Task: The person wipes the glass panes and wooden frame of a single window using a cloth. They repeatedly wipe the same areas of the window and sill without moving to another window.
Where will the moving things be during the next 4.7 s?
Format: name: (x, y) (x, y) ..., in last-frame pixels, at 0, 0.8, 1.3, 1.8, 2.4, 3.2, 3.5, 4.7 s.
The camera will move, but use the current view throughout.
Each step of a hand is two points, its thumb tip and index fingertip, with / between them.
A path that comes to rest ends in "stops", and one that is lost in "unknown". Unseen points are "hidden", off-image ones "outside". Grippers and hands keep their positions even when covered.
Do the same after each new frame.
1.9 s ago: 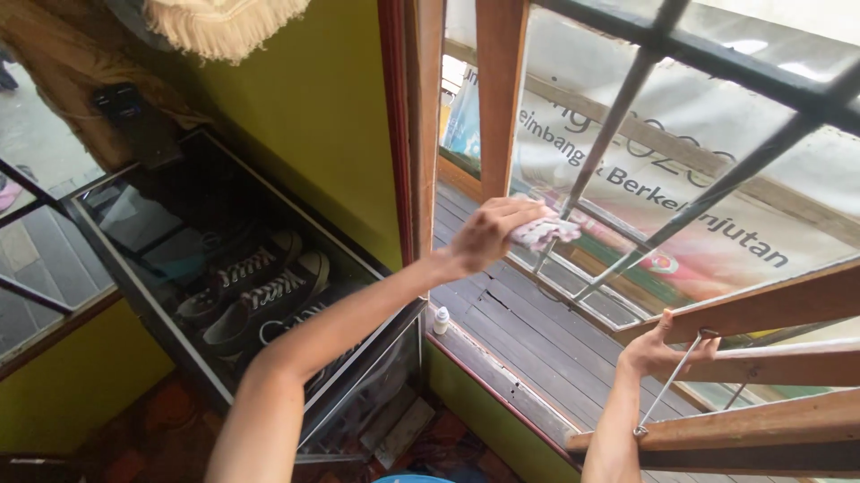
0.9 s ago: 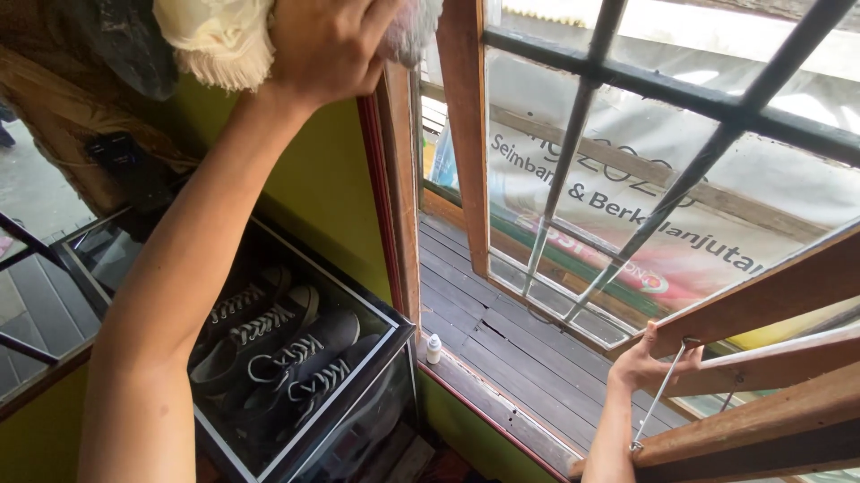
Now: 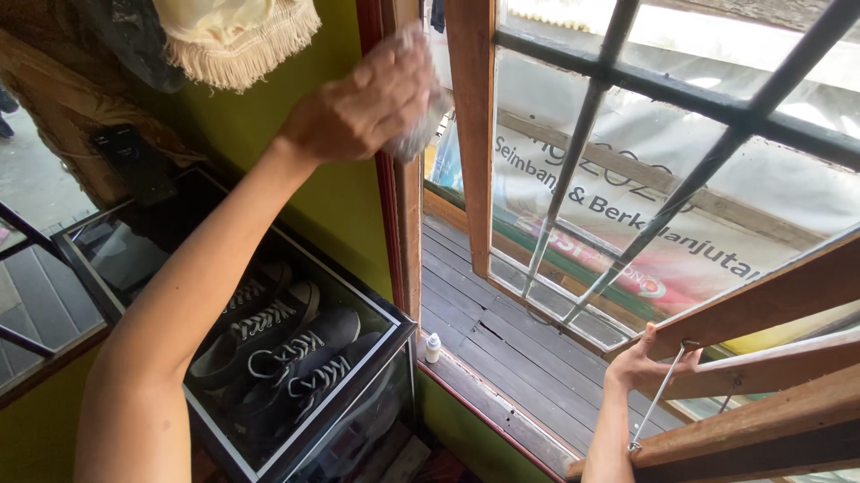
pale pink cleaning cloth: (414, 97) (428, 224) (408, 214) (406, 273) (421, 214) (441, 268) (415, 267) (420, 136)
left hand: (435, 94)/(434, 77) (429, 242)/(447, 243) (408, 217)/(421, 211) (406, 284)/(421, 278) (425, 230)/(433, 214) (445, 282)/(458, 277) (419, 272)/(425, 267) (420, 140)/(439, 137)

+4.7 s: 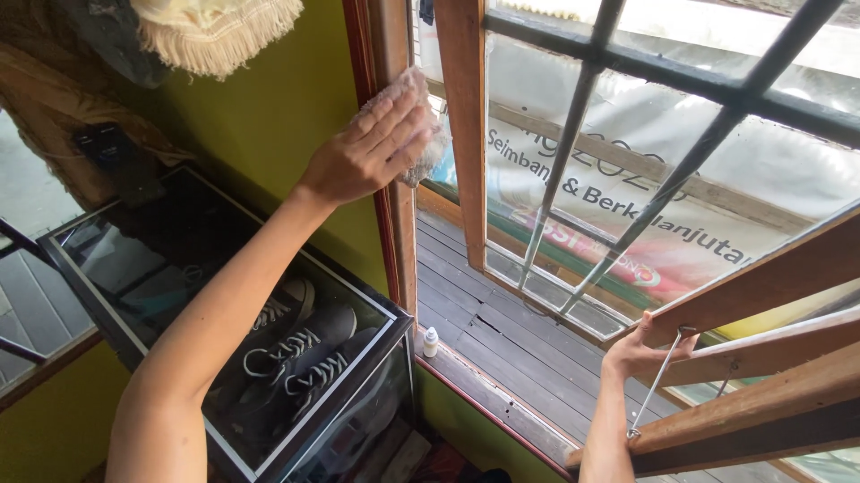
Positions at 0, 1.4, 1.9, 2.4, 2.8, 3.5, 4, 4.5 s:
pale pink cleaning cloth: (410, 126) (465, 42) (500, 68) (507, 194) (502, 259) (481, 143) (434, 61) (479, 103)
left hand: (410, 131)/(429, 127) (467, 67)/(443, 33) (524, 75)/(510, 47) (499, 170)/(485, 192) (512, 281)/(500, 262) (500, 138)/(485, 138) (433, 69)/(431, 90) (498, 114)/(468, 89)

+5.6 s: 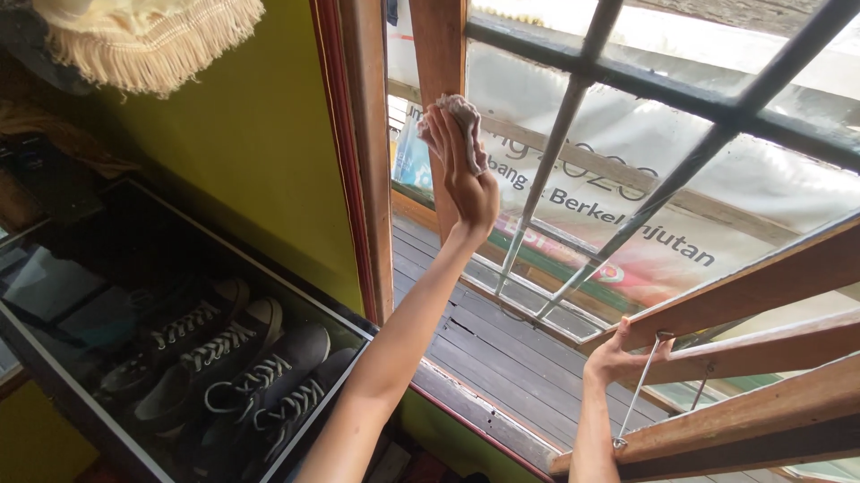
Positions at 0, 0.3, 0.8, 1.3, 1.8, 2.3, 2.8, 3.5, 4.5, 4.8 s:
pale pink cleaning cloth: (456, 130) (445, 212) (454, 258) (511, 147) outside outside (515, 65) (496, 136) (568, 48) (508, 191)
left hand: (475, 141)/(448, 110) (458, 220)/(438, 194) (443, 235)/(449, 250) (529, 166)/(518, 125) outside (565, 5)/outside (545, 105)/(529, 50) (521, 158)/(509, 115) (598, 97)/(581, 29) (517, 218)/(519, 188)

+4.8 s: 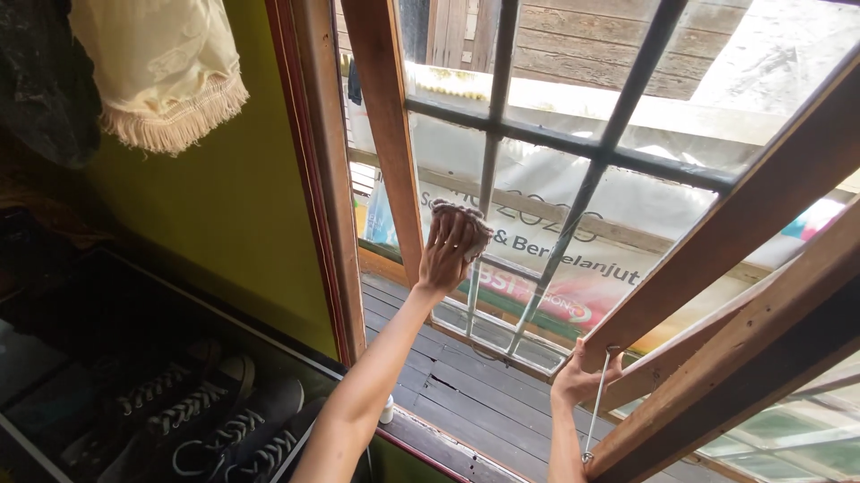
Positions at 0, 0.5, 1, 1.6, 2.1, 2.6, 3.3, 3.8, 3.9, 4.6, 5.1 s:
pale pink cleaning cloth: (461, 228) (504, 38) (465, 226) (483, 171) (520, 80) (481, 262) (571, 42) (526, 237) (514, 266) (616, 93) (585, 162)
left hand: (472, 251)/(471, 224) (528, 80)/(522, 30) (485, 238)/(490, 212) (507, 191)/(500, 156) (545, 118)/(541, 82) (482, 280)/(499, 260) (603, 91)/(601, 35) (538, 262)/(559, 241) (518, 287)/(538, 270) (639, 127)/(664, 91) (596, 201)/(617, 159)

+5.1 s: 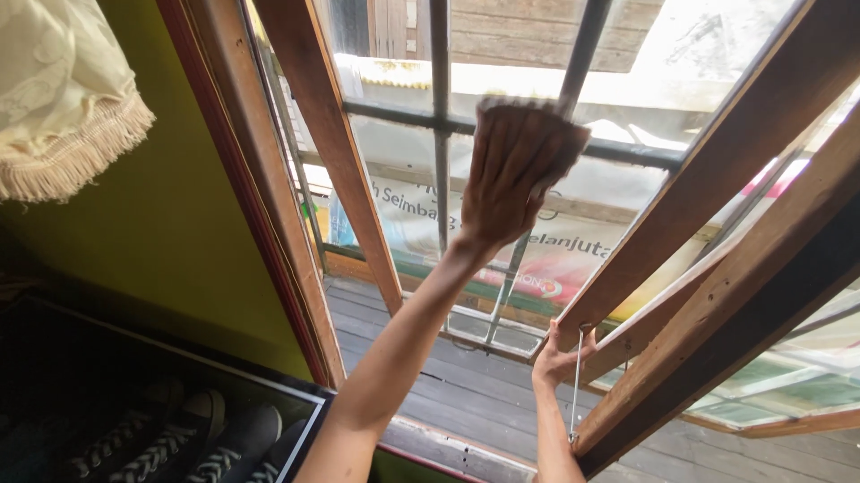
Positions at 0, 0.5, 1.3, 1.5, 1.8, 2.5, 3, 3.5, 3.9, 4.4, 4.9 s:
pale pink cleaning cloth: (532, 141) (470, 290) (412, 275) (413, 286) (425, 305) (443, 269) (449, 312) (483, 276) (479, 286) (471, 320) (480, 306)
left hand: (549, 180)/(563, 134) (485, 305)/(486, 282) (431, 277)/(407, 262) (429, 287)/(407, 280) (416, 292)/(436, 296) (428, 251)/(439, 255) (438, 292)/(441, 298) (465, 263)/(483, 266) (465, 265)/(472, 272) (458, 316)/(464, 324) (461, 295)/(484, 297)

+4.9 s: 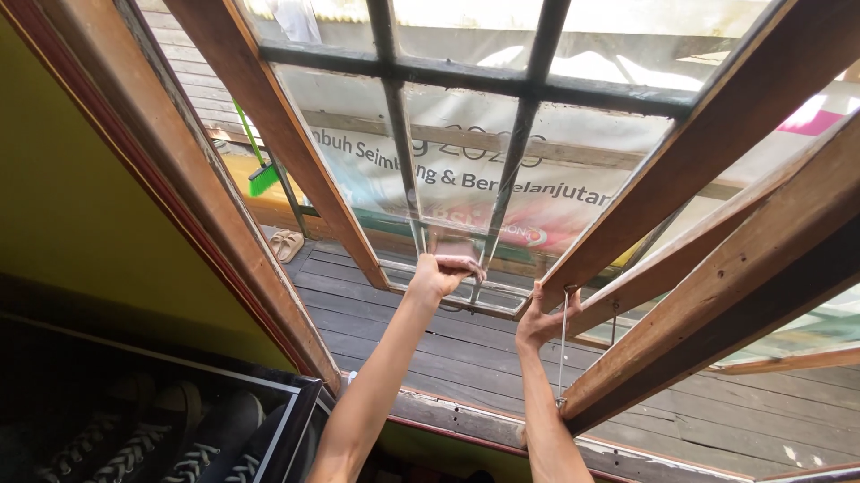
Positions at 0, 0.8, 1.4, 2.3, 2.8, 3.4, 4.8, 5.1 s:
pale pink cleaning cloth: (460, 266) (466, 266) (457, 291) (450, 314) (433, 310) (443, 309) (474, 317) (480, 328)
left hand: (438, 255)/(464, 255) (454, 255)/(462, 257) (438, 281)/(450, 282) (461, 320)/(447, 311) (427, 320)/(426, 309) (418, 309)/(429, 304) (424, 275)/(409, 254) (400, 259)/(365, 233)
right hand: (535, 280)/(578, 288) (537, 284)/(581, 291) (537, 279)/(580, 287) (535, 280)/(578, 288) (537, 280)/(579, 286) (546, 293)/(580, 292) (474, 327)/(474, 320) (482, 336)/(483, 335)

